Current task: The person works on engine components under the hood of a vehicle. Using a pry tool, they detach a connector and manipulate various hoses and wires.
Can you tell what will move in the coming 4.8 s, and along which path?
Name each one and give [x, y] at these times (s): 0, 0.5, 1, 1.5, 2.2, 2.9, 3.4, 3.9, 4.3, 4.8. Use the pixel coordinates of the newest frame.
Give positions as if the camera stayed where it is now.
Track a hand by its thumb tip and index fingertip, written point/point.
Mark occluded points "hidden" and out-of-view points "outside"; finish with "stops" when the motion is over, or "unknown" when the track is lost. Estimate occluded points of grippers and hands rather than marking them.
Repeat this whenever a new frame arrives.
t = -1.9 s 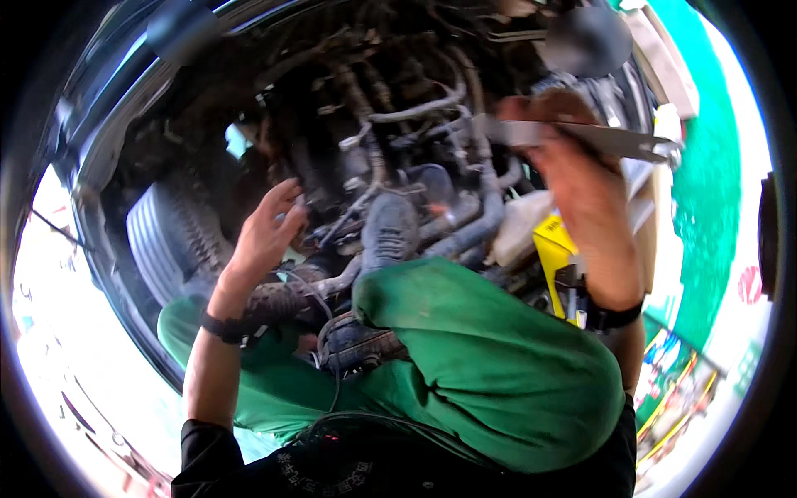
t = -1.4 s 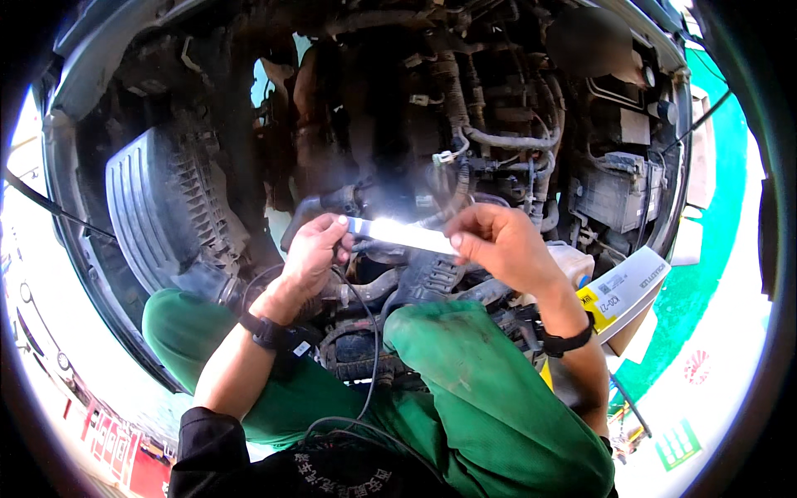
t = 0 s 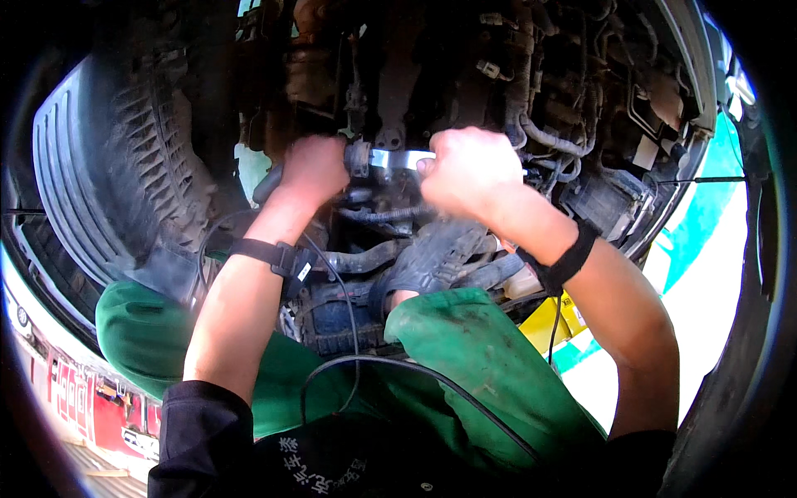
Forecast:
forked metal pry tool: [413, 159] [384, 156] [410, 159] [403, 156] [377, 158] [403, 157] [404, 163] [405, 161] [470, 150] [524, 131]
black rubber hose with plastic connector: [351, 158] [344, 157] [342, 159] [338, 154] [337, 158] [337, 154] [340, 166] [342, 164] [336, 164] [330, 165]
left hand: [331, 166]/[334, 157] [327, 167]/[331, 157] [328, 165]/[329, 158] [321, 163]/[318, 157] [330, 167]/[328, 156] [324, 165]/[322, 156] [325, 174]/[325, 161] [328, 167]/[328, 155] [320, 170]/[322, 157] [315, 175]/[313, 161]
right hand: [431, 170]/[447, 172] [408, 153]/[424, 144] [427, 168]/[439, 169] [422, 164]/[438, 165] [406, 175]/[410, 172] [423, 163]/[436, 162] [432, 175]/[441, 167] [425, 163]/[439, 163] [485, 170]/[494, 164] [509, 150]/[507, 128]

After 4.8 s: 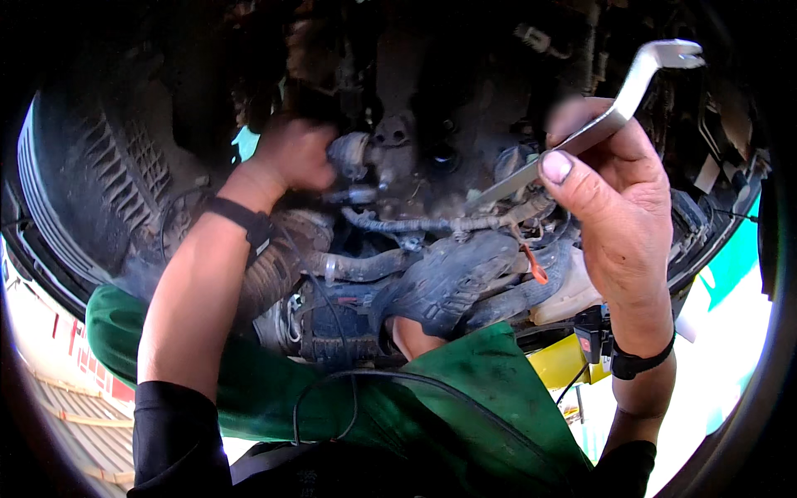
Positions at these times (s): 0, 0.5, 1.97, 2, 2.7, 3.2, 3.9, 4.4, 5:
forked metal pry tool: [583, 141] [504, 190] [415, 240] [418, 239] [466, 153] [472, 160] [433, 160] [424, 170] [433, 156]
black rubber hose with plastic connector: [341, 152] [320, 154] [179, 182] [186, 179] [332, 154] [341, 156] [347, 161] stops
left hand: [323, 163]/[323, 146] [289, 126]/[278, 94] [155, 130]/[158, 141] [158, 132]/[161, 143] [309, 152]/[295, 107] [343, 173]/[330, 140] [329, 178]/[327, 151] [340, 171]/[332, 154] [337, 173]/[331, 153]
right hand: [556, 169]/[557, 132] [532, 228]/[514, 187] [434, 265]/[435, 247] [441, 260]/[442, 243] [485, 187]/[497, 161] [482, 185]/[495, 155] [460, 183]/[448, 141] [444, 190]/[439, 160] [457, 177]/[451, 148]

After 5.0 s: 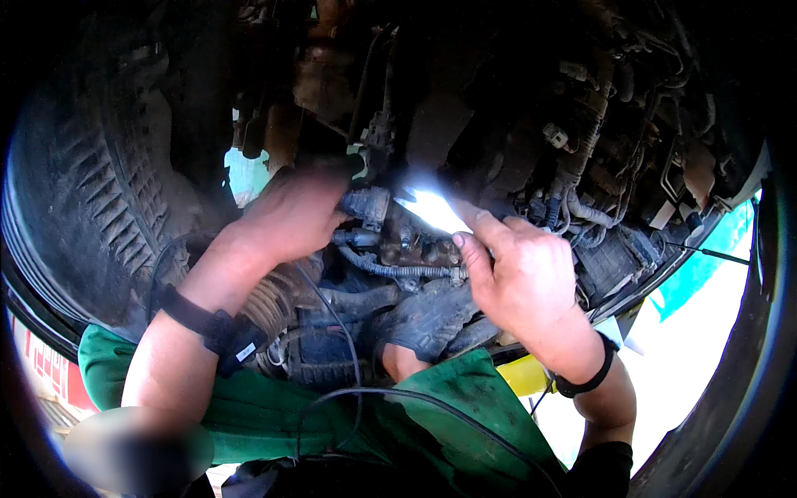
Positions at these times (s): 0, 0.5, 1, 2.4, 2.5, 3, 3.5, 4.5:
forked metal pry tool: [448, 220] [427, 195] [436, 199] [446, 199] [411, 163] [260, 192] [269, 187] [268, 189]
left hand: [341, 215]/[334, 192] [340, 214]/[338, 189] [336, 211]/[338, 189] [370, 181]/[353, 144] [386, 181]/[389, 171] [322, 179]/[290, 188] [339, 180]/[304, 186] [323, 186]/[297, 195]
right hand: [469, 241]/[464, 214] [460, 203]/[461, 198] [457, 203]/[445, 192] [444, 231]/[439, 224] [397, 222]/[394, 204] [397, 300]/[391, 286] [402, 291]/[399, 271] [377, 251]/[406, 261]

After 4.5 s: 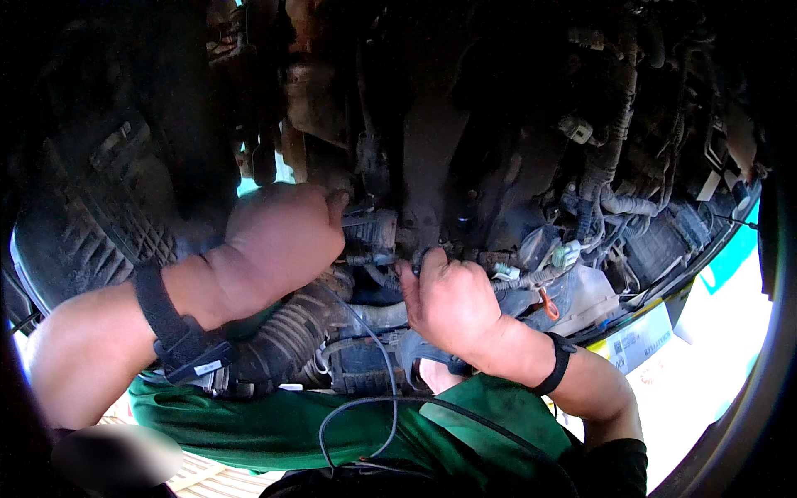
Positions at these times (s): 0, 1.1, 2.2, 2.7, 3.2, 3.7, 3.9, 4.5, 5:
forked metal pry tool: [276, 224] [369, 325] [379, 320] [381, 312] [381, 305] [383, 312] [383, 309] [384, 306] [386, 297]
left hand: [331, 212]/[307, 223] [386, 313]/[399, 321] [383, 332]/[397, 347] [387, 316]/[401, 312] [386, 310]/[403, 309] [388, 311]/[408, 310] [385, 316]/[405, 318] [389, 307]/[401, 308] [398, 300]/[408, 295]
right hand: [396, 271]/[428, 277] [376, 295]/[365, 315] [372, 285]/[361, 308] [373, 270]/[364, 292] [373, 270]/[364, 292] [374, 272]/[364, 292] [376, 266]/[364, 287] [375, 259]/[360, 278] [374, 266]/[368, 285]

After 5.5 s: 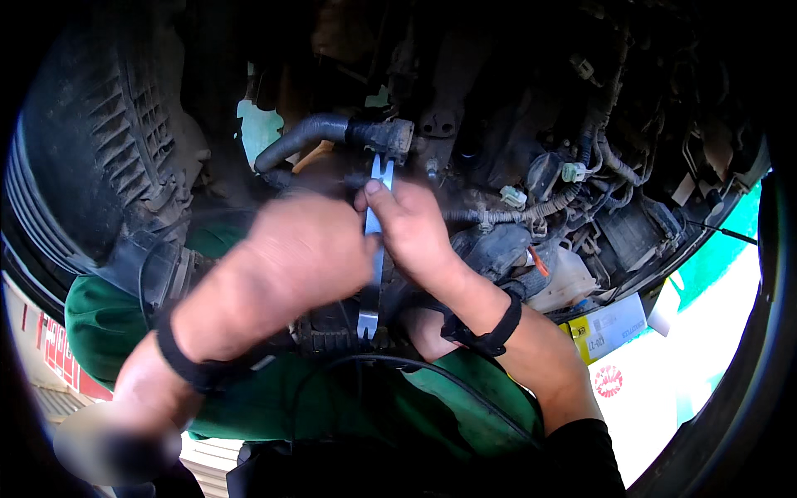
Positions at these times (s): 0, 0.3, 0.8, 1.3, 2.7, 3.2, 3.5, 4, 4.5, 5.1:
forked metal pry tool: [372, 243] [381, 242] [377, 237] [380, 242] [362, 209] [359, 218] [356, 209] [350, 222] [345, 246] [360, 261]
black rubber hose with plastic connector: [359, 131] [355, 133] [356, 134] [359, 137] [368, 140] [359, 133] [355, 132] [354, 130] [356, 128] [379, 128]
left hand: [360, 240]/[334, 238] [339, 144]/[342, 92] [334, 151]/[328, 119] [332, 150]/[343, 123] [343, 148]/[339, 135] [355, 151]/[334, 131] [351, 151]/[333, 132] [346, 146]/[331, 130] [348, 147]/[337, 119] [356, 140]/[356, 127]
right hand: [370, 183]/[358, 210] [372, 182]/[362, 211] [370, 183]/[362, 210] [370, 187]/[364, 211] [359, 189]/[362, 200] [352, 203]/[355, 201] [345, 198]/[348, 198] [345, 200]/[343, 201] [338, 188]/[332, 196] [382, 216]/[354, 232]

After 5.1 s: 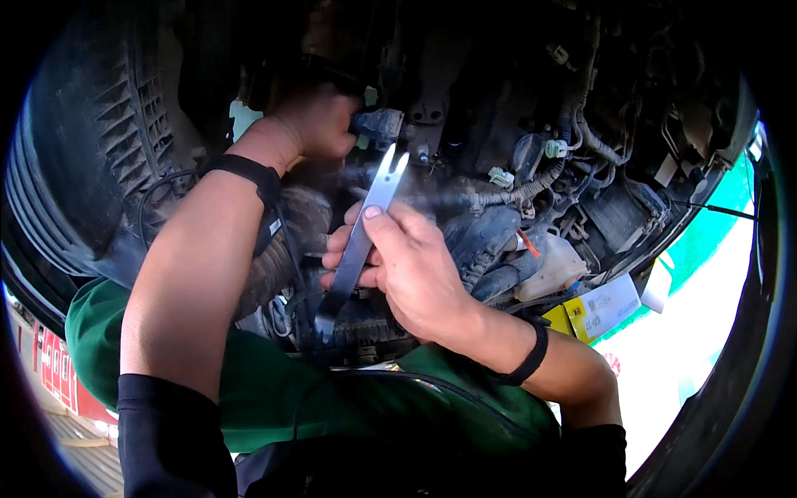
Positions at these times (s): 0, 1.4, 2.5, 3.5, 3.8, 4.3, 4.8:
forked metal pry tool: [359, 244] [419, 229] [436, 195] [425, 148] [422, 133] [434, 127] [456, 134]
left hand: [347, 135]/[345, 123] [349, 128]/[353, 121] [358, 148]/[352, 131] [361, 138]/[361, 121] [362, 144]/[356, 131] [356, 136]/[356, 128] [350, 131]/[354, 127]
right hand: [379, 199]/[352, 216] [413, 231]/[406, 248] [448, 220]/[455, 219] [430, 158]/[442, 163] [434, 153]/[437, 146] [444, 146]/[471, 168] [459, 149]/[477, 156]

